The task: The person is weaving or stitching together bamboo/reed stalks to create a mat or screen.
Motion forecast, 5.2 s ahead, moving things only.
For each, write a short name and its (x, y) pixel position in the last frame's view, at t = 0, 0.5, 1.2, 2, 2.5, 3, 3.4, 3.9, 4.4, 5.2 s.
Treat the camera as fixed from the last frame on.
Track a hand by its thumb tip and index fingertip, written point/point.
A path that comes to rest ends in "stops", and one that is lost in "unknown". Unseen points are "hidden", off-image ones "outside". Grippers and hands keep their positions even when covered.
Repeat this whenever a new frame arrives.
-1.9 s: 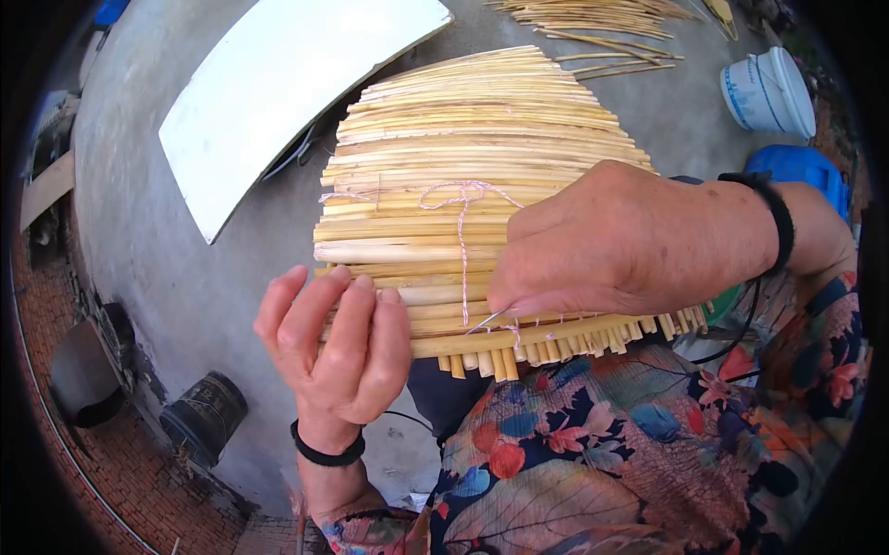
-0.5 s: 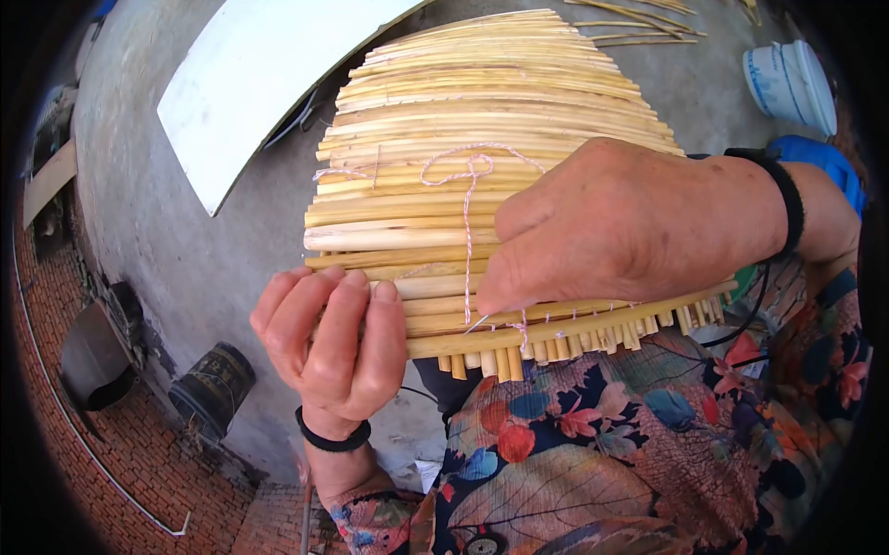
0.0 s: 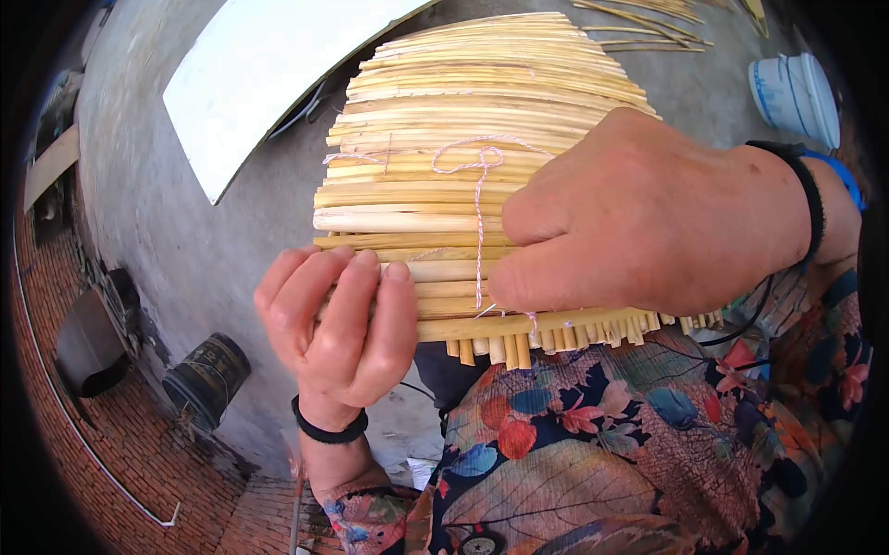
stitched reed mat: (493, 187) (482, 216) (529, 173) (524, 181) (603, 157) (590, 216) (616, 272) (579, 306) (595, 297) (590, 339)
long metal needle: (486, 311) (500, 285) (537, 171) (570, 44) (569, 90) (575, 235) (587, 300) (594, 335) (598, 328) (611, 249)
pink and white string: (481, 187) (470, 201) hidden hidden (507, 101) (517, 191) (545, 270) (574, 276) (495, 487) (495, 171)
left hand: (386, 272)/(406, 267) (412, 264)/(405, 239) (459, 64)/(426, 29) (468, 93)/(426, 52) (443, 157)/(412, 116) (431, 294)/(410, 250) (434, 308)/(448, 304) (437, 342)/(459, 345) (433, 324)/(454, 335) (485, 239)/(414, 256)
right hand: (570, 287)/(533, 279) (598, 272)/(554, 260) (589, 46)/(555, 27) (588, 41)/(553, 19) (605, 64)/(538, 26) (573, 46)/(514, 28) (561, 273)/(546, 251) (608, 267)/(612, 230) (392, 497)/(531, 441) outside

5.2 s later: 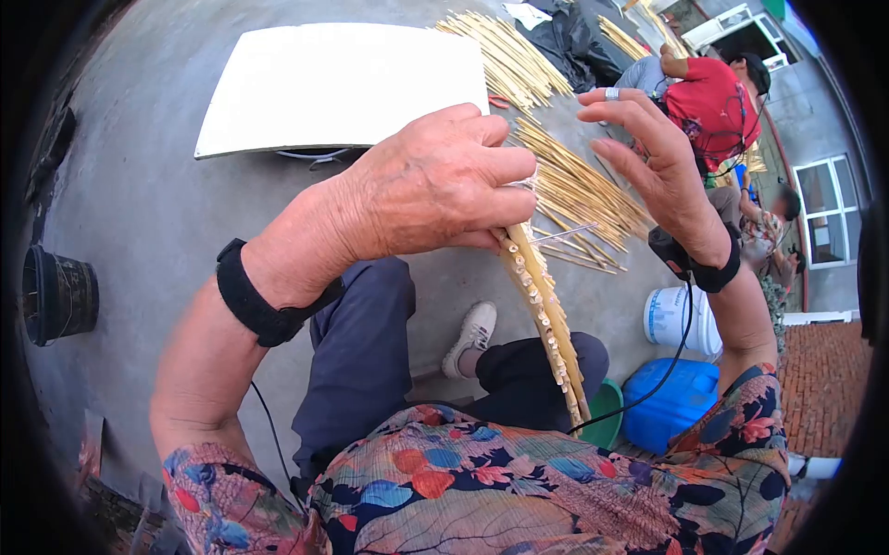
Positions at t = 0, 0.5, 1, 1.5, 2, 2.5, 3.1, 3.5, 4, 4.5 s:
stitched reed mat: (538, 298) (505, 273) (487, 278) (482, 277) (483, 281) (486, 280) (516, 262) (513, 258) (522, 253) (581, 216)
long metal needle: (563, 233) (550, 224) hidden hidden hidden (495, 250) (521, 233) (519, 231) (505, 232) (533, 183)
left hand: (494, 235)/(494, 197) (488, 226)/(497, 197) (475, 237)/(484, 209) (479, 228)/(485, 204) (479, 228)/(485, 203) (486, 225)/(488, 204) (502, 218)/(518, 186) (503, 212)/(515, 182) (507, 204)/(514, 175) (537, 176)/(547, 145)
right hand: (596, 139)/(589, 113) (570, 227)/(555, 215) (577, 228)/(539, 221) (564, 227)/(524, 220) (560, 229)/(522, 222) (526, 243)/(511, 227) (575, 221)/(563, 208) (565, 216)/(556, 206) (554, 218)/(544, 194) (646, 180)/(655, 150)

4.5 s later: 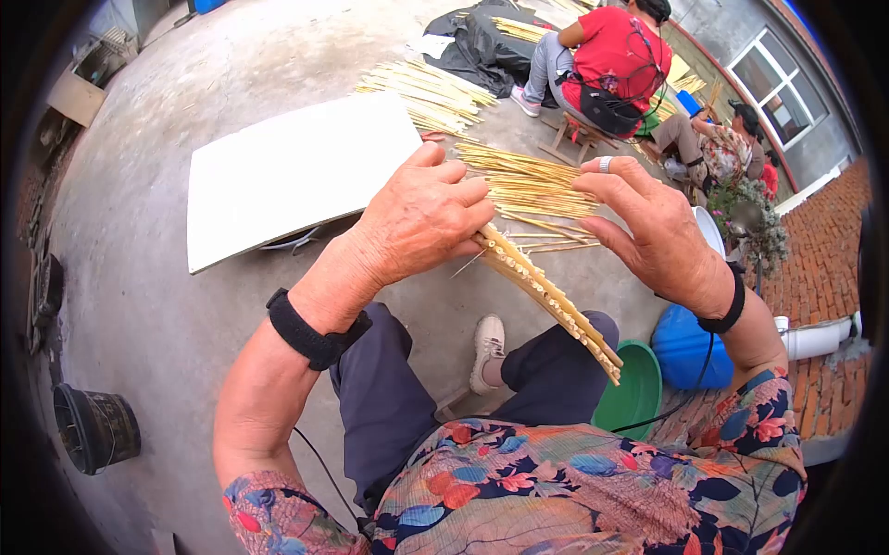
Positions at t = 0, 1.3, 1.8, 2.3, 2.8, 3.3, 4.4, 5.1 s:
stitched reed mat: (528, 277) (528, 192) (523, 149) (545, 165) (571, 172) (574, 174) (577, 174) (552, 168)
long metal needle: (468, 262) hidden hidden hidden (515, 180) hidden hidden (601, 319)
pink and white string: hidden hidden (618, 116) (538, 216) (512, 233) (579, 165) (603, 158) (563, 218)
left hand: (472, 248)/(467, 219) (473, 122)/(459, 109) (488, 110)/(452, 94) (503, 125)/(464, 105) (515, 148)/(487, 123) (518, 138)/(495, 113) (524, 137)/(500, 116) (512, 123)/(484, 103)
right hand: (585, 223)/(586, 186) (518, 153)/(527, 148) (673, 147)/(651, 156) (640, 281)/(635, 292) (510, 177)/(501, 176) (578, 201)/(580, 198) (585, 205)/(586, 209) (630, 305)/(622, 308)

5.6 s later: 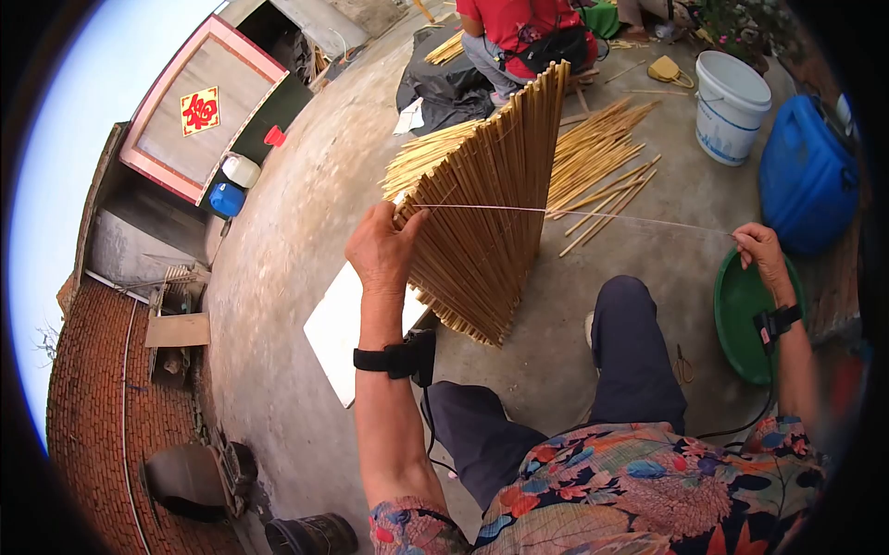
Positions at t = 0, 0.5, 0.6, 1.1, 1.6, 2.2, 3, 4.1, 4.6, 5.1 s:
stitched reed mat: (486, 208) (484, 212) (485, 211) (501, 192) (501, 186) (498, 183) (595, 215) (617, 286) (614, 291) (615, 294)
long metal needle: hidden hidden hidden (443, 216) (436, 221) (435, 221) (570, 287) hidden hidden (600, 348)
pink and white string: (576, 214) (574, 163) (586, 192) (485, 288) (499, 283) (496, 283) (586, 333) hidden hidden hidden
left hand: (423, 213)/(392, 217) (427, 212)/(394, 220) (426, 212)/(393, 220) (436, 220)/(404, 224) (427, 225)/(401, 226) (430, 225)/(401, 227) (552, 279)/(529, 292) (598, 358)/(589, 353) stops
right hand: (737, 232)/(735, 236) (772, 142)/(763, 135) (762, 122)/(753, 112) (457, 219)/(450, 208) (452, 224)/(446, 217) (451, 221)/(447, 218) (580, 290)/(570, 280) (653, 389)/(640, 381) (645, 384)/(633, 376) (634, 359)/(617, 371)

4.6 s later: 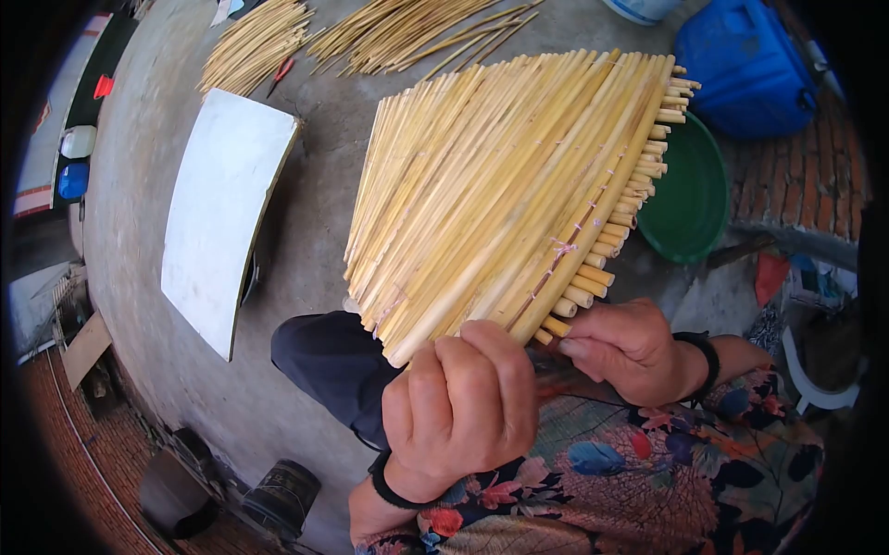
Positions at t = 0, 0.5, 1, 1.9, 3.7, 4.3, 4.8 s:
stitched reed mat: (500, 197) (503, 203) (495, 187) (448, 267) (351, 487) (342, 531) (339, 511)
long metal needle: hidden (485, 296) (481, 257) (300, 323) hidden hidden hidden
pink and white string: hidden hidden hidden (405, 367) (367, 201) (287, 473) (310, 495)
left hand: (482, 339)/(461, 324) (482, 332)/(467, 318) (487, 283)/(478, 288) (361, 345)/(322, 373) (339, 490)/(323, 498) (304, 493)/(276, 503) (325, 497)/(297, 503)
right hand: (566, 347)/(544, 333) (545, 314)/(518, 328) (539, 283)/(531, 302) (549, 395)/(526, 351) unknown

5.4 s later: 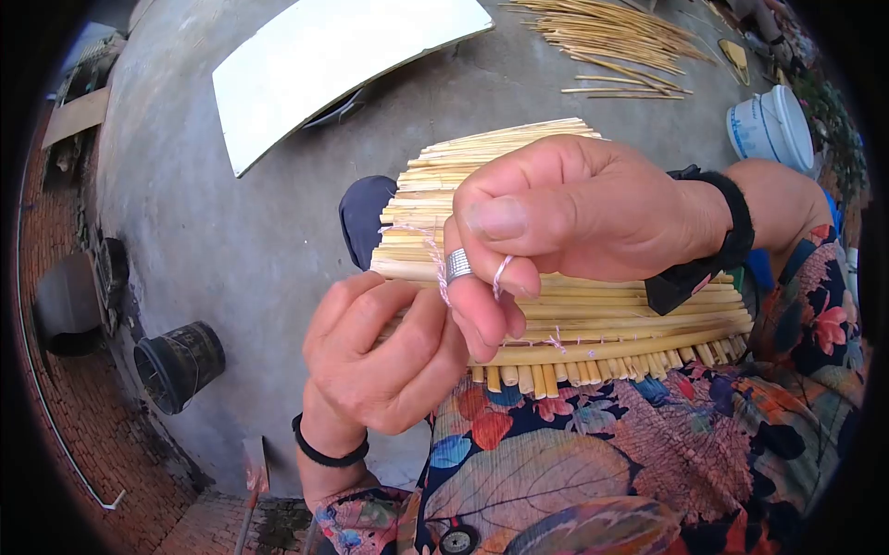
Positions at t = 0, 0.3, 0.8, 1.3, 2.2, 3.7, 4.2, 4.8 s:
stitched reed mat: (556, 277) (538, 275) (559, 258) (546, 165) (534, 115) (461, 182) stops
pink and white string: (465, 277) (466, 273) (501, 178) (540, 73) (553, 25) (465, 158) (469, 158) (470, 171)
left hand: (442, 334)/(455, 309) (444, 341)/(458, 319) (448, 253)/(454, 172) (487, 167)/(365, 13) (497, 102)/(454, 29) (408, 189)/(391, 173) (406, 194)/(387, 175) (409, 197)/(392, 181)
right hand: (469, 198)/(528, 287) (448, 233)/(499, 297) (503, 29)/(529, 93) outside outside (494, 225)/(449, 208) (496, 218)/(455, 208) (513, 219)/(461, 220)

